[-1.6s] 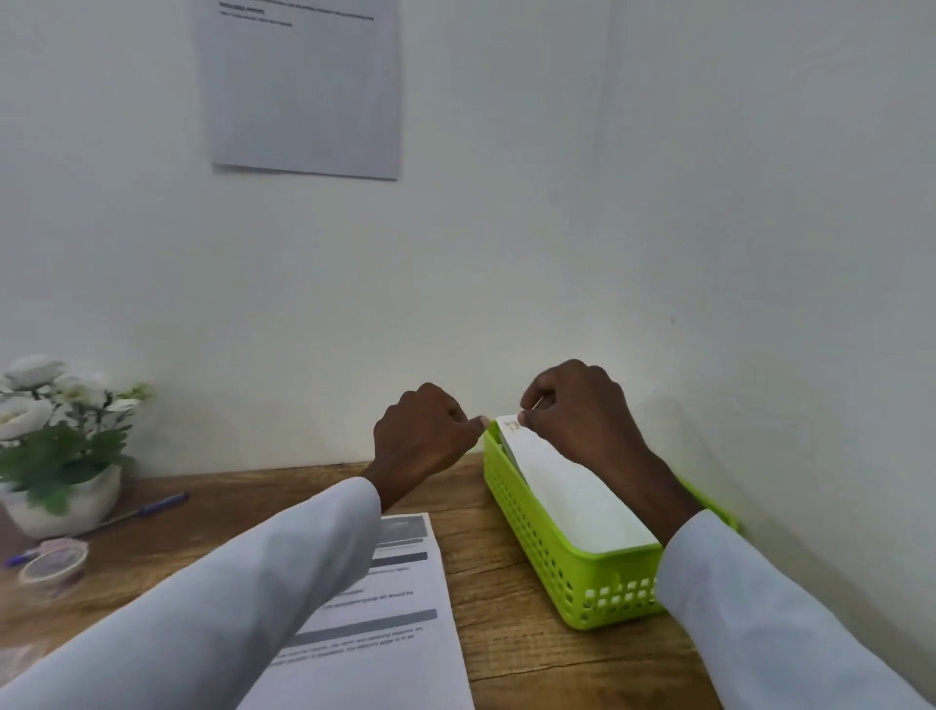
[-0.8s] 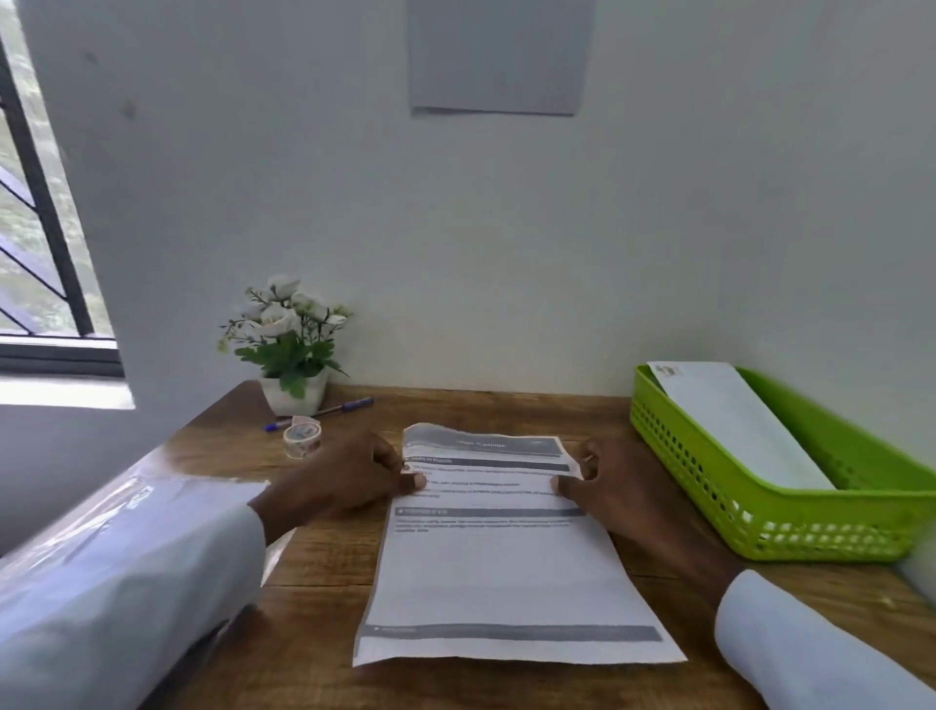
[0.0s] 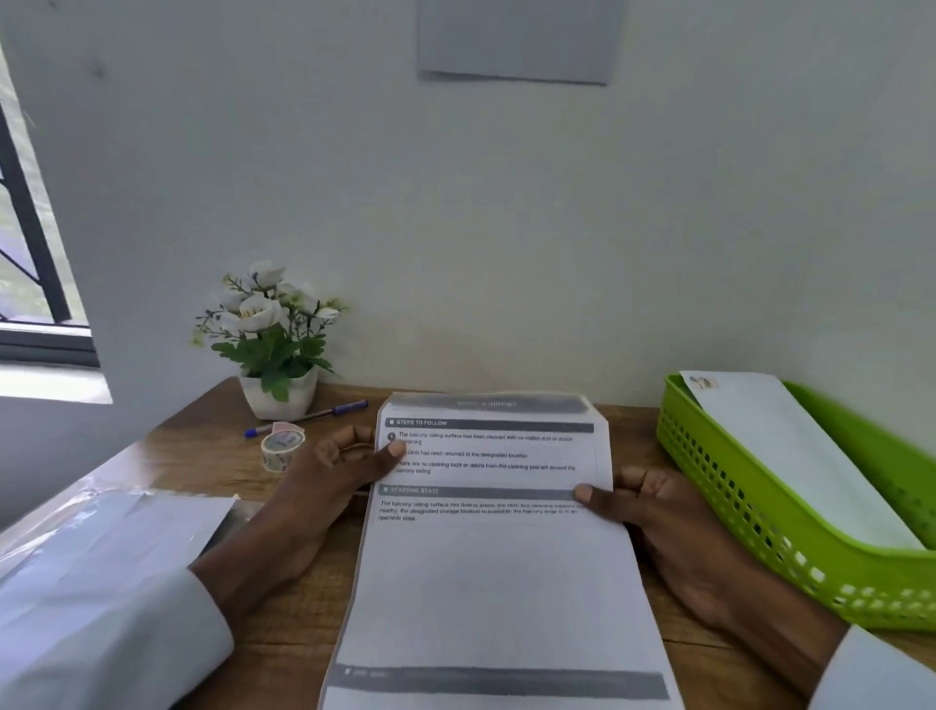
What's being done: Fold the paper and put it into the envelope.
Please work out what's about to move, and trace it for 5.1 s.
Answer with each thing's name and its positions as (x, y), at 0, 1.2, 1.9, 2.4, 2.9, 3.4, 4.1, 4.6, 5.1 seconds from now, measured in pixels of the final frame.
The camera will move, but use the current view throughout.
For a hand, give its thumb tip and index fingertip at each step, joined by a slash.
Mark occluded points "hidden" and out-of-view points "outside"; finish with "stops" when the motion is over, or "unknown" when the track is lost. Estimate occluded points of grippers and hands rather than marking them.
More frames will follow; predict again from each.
printed paper sheet: (494, 553) (500, 590) (502, 600) (486, 539) (498, 477) (504, 509) (502, 575) (507, 540) (511, 544)
left hand: (406, 452)/(407, 443) (446, 510)/(444, 488) (455, 494)/(454, 495) (411, 448)/(419, 452) (427, 485)/(437, 455) (373, 468)/(418, 464) (480, 522)/(475, 512) (448, 496)/(450, 491) (489, 553)/(497, 496)
right hand: (578, 496)/(566, 481) (559, 508)/(563, 471) (533, 506)/(542, 517) (572, 502)/(566, 492) (589, 488)/(571, 469) (639, 470)/(593, 482) (480, 517)/(473, 502) (561, 506)/(558, 502) (498, 550)/(480, 506)

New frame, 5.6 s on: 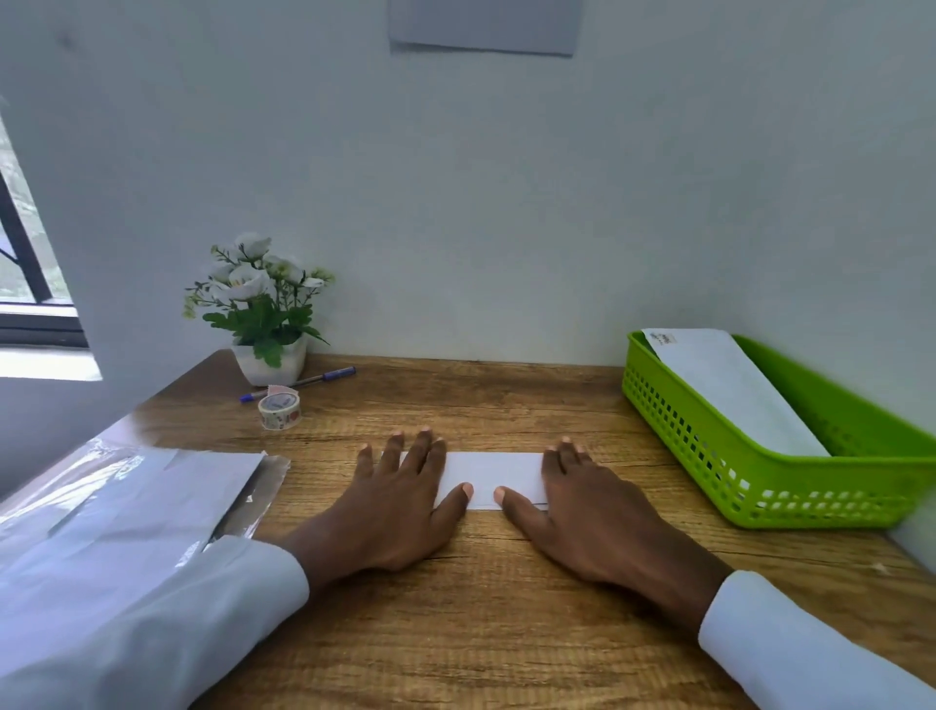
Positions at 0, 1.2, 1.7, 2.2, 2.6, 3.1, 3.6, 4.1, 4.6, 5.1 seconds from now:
printed paper sheet: (490, 479) (530, 456) stops
white window envelope: (132, 524) (109, 629) (201, 557) (224, 370) (409, 342) (439, 398) (406, 395) (449, 490) (431, 422) (421, 448)
left hand: (467, 491)/(444, 434) (158, 489)/(103, 461) (183, 382)/(176, 404) (97, 254)/(90, 253) (292, 320)/(280, 310) (326, 357)/(335, 355) (384, 369)/(381, 351) (449, 450)/(452, 433) (376, 422)/(380, 401) (366, 428)/(377, 414)
right hand: (497, 489)/(545, 438) (197, 509)/(225, 491) (231, 451)/(280, 396) (289, 392)/(300, 379) (486, 314)/(498, 315) (522, 395)/(521, 385) (479, 443)/(477, 417) (470, 418)/(460, 406) (529, 374)/(530, 365) (525, 405)/(532, 380)

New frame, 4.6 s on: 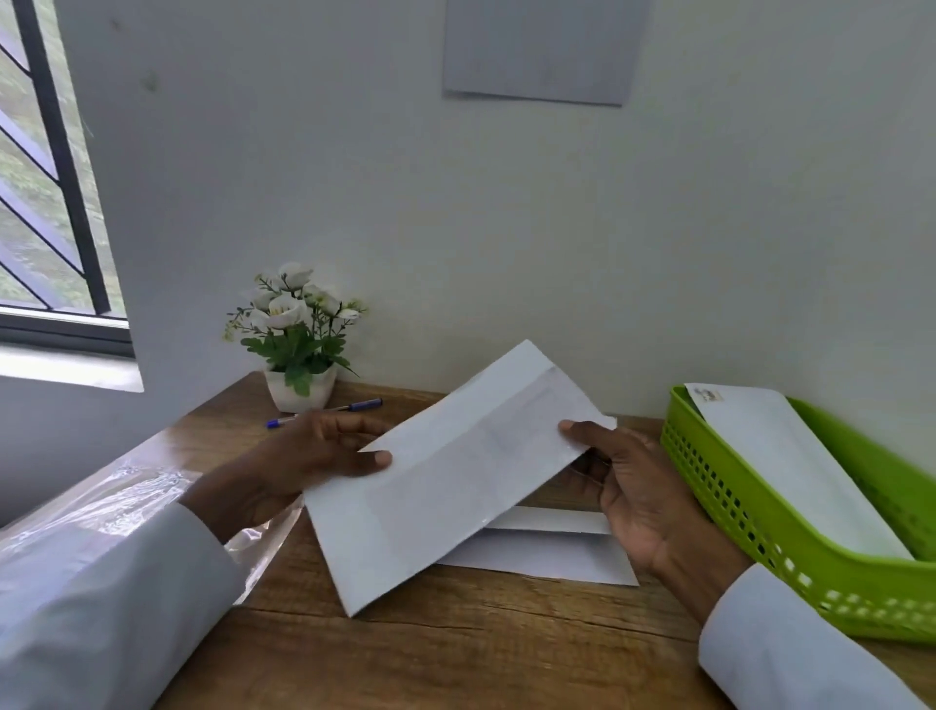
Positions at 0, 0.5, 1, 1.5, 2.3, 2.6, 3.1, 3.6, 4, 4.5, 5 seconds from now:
printed paper sheet: (538, 546) (538, 546) (538, 546) (538, 546) (538, 546) (538, 546) (538, 546) (528, 547) (582, 498) (583, 467) (585, 537)
white window envelope: (453, 471) (441, 499) (448, 511) (460, 469) (459, 471) (464, 473) (413, 439) (405, 434) (386, 423) (367, 413) (386, 437)
left hand: (397, 467)/(403, 442) (386, 474)/(399, 456) (395, 476)/(412, 463) (429, 477)/(426, 387) (456, 562)/(461, 390) (455, 570)/(466, 399) (421, 522)/(413, 381) (415, 512)/(404, 376) (399, 499)/(383, 369) (382, 494)/(360, 363) (371, 495)/(407, 374)
right hand: (561, 428)/(562, 417) (555, 461)/(564, 434) (549, 466)/(557, 437) (552, 438)/(525, 427) (541, 454)/(497, 436) (536, 483)/(501, 449) (573, 412)/(553, 442) (507, 541)/(517, 489) (551, 473)/(554, 460) (573, 450)/(569, 432) (558, 498)/(541, 481)

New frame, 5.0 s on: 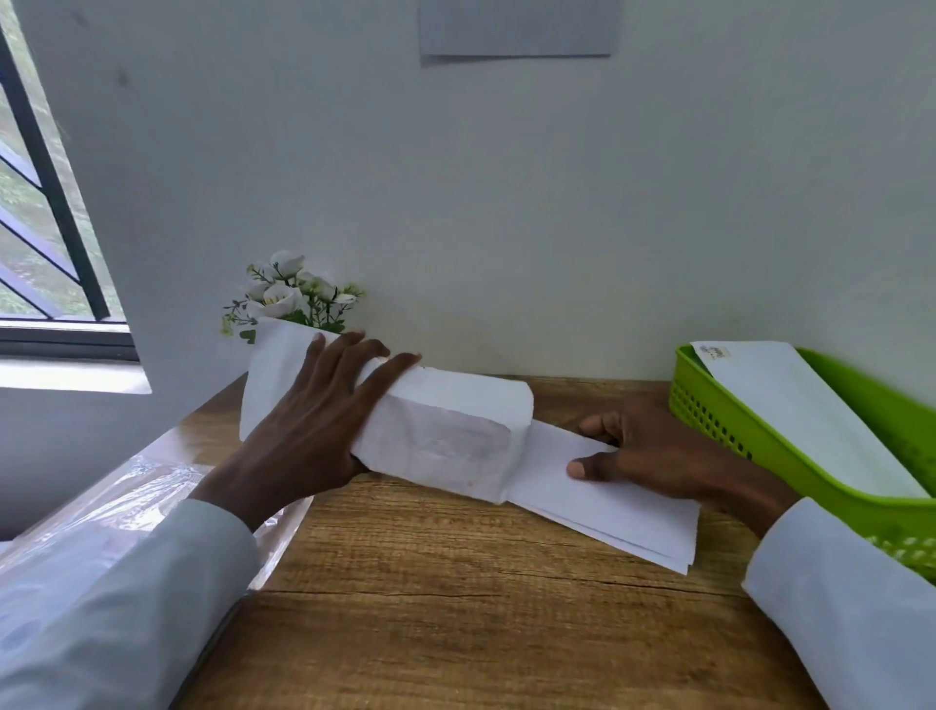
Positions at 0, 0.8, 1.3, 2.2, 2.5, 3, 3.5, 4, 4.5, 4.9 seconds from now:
printed paper sheet: (592, 495) (588, 470) (563, 445) hidden hidden hidden hidden hidden hidden hidden
white window envelope: (392, 417) (427, 430) (419, 419) (432, 398) (445, 372) (505, 389) (500, 408) (488, 402) (501, 405) (489, 401)
left hand: (382, 476)/(407, 353) (411, 482)/(435, 366) (407, 475)/(423, 358) (444, 463)/(425, 350) (469, 466)/(421, 326) (466, 425)/(439, 341) (474, 427)/(473, 418) (459, 404)/(458, 395) (486, 437)/(487, 410) (494, 447)/(495, 432)
right hand: (567, 465)/(550, 450) (552, 444)/(549, 430) (560, 438)/(567, 434) (583, 356)/(537, 398) (530, 402)/(536, 402) (558, 397)/(548, 380) (548, 417)/(549, 398) (544, 419)/(533, 400) (530, 426)/(524, 401) (519, 441)/(507, 423)

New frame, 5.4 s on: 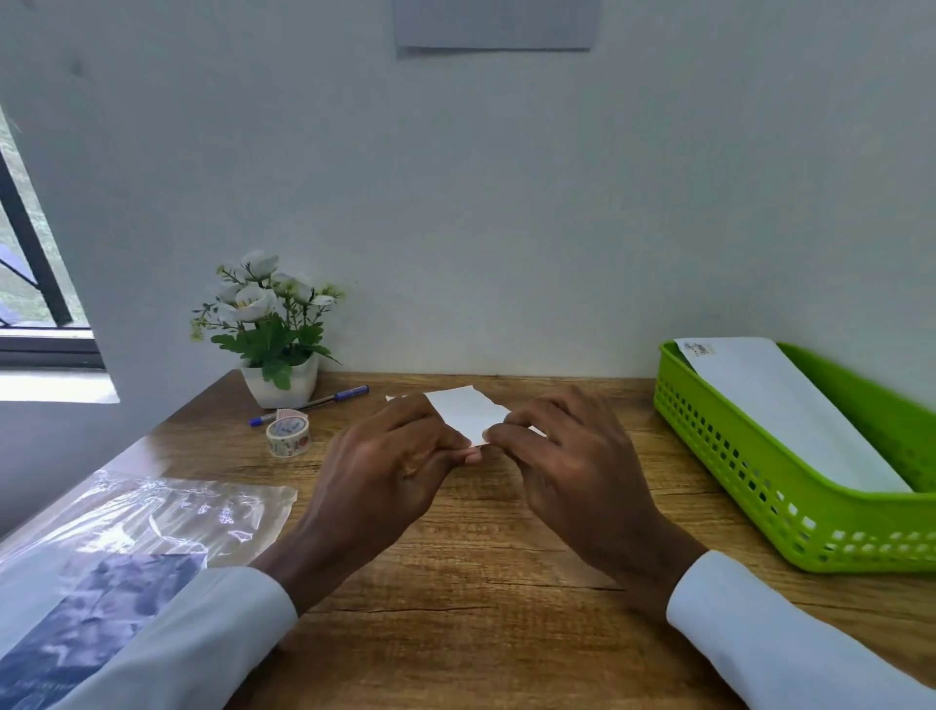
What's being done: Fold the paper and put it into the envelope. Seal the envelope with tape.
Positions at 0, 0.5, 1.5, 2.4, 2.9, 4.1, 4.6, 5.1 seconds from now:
white window envelope: (468, 413) (458, 383) (448, 373) (454, 484) (440, 509) stops
patterned tape roll: (288, 433) (288, 433) (288, 433) (288, 433) (288, 433) (269, 417) (286, 426) (305, 431)
left hand: (474, 450)/(467, 442) (422, 391)/(416, 385) (347, 366)/(382, 348) (371, 465)/(365, 417) (458, 501)/(456, 448) (297, 432)/(304, 420) (301, 436)/(310, 409) (311, 442)/(324, 407)
right hand: (519, 446)/(497, 431) (586, 376)/(576, 371) (544, 410)/(550, 419) (503, 484)/(499, 443) (485, 503)/(483, 452) (351, 441)/(344, 433) (362, 432)/(348, 420) (347, 429)/(334, 402)

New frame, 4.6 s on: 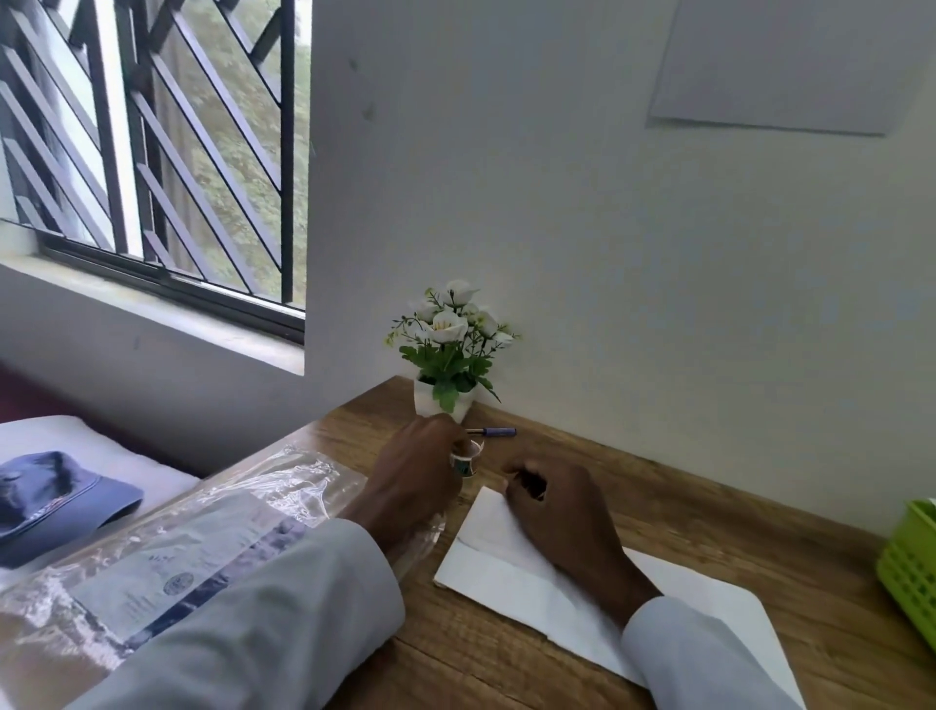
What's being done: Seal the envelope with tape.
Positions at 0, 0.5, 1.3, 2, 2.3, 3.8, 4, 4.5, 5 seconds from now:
patterned tape roll: (464, 458) (478, 468) (480, 468) hidden hidden (469, 461) stops
pink stamp-like tape piece: hidden hidden hidden (508, 452) (535, 453) (633, 593) (634, 584) (755, 560) (737, 583)
left hand: (455, 465)/(469, 441) (463, 474)/(481, 443) (464, 473)/(486, 442) (512, 440)/(505, 442) (529, 434)/(530, 439) (619, 572)/(631, 551) (613, 562)/(623, 533) (661, 585)/(672, 545) (737, 629)/(719, 569)
right hand: (512, 481)/(499, 463) (500, 474)/(494, 442) (526, 475)/(509, 466) (519, 465)/(502, 462) (568, 466)/(562, 438) (637, 579)/(634, 555) (641, 585)/(646, 561) (780, 554)/(771, 544) (760, 579)/(761, 567)

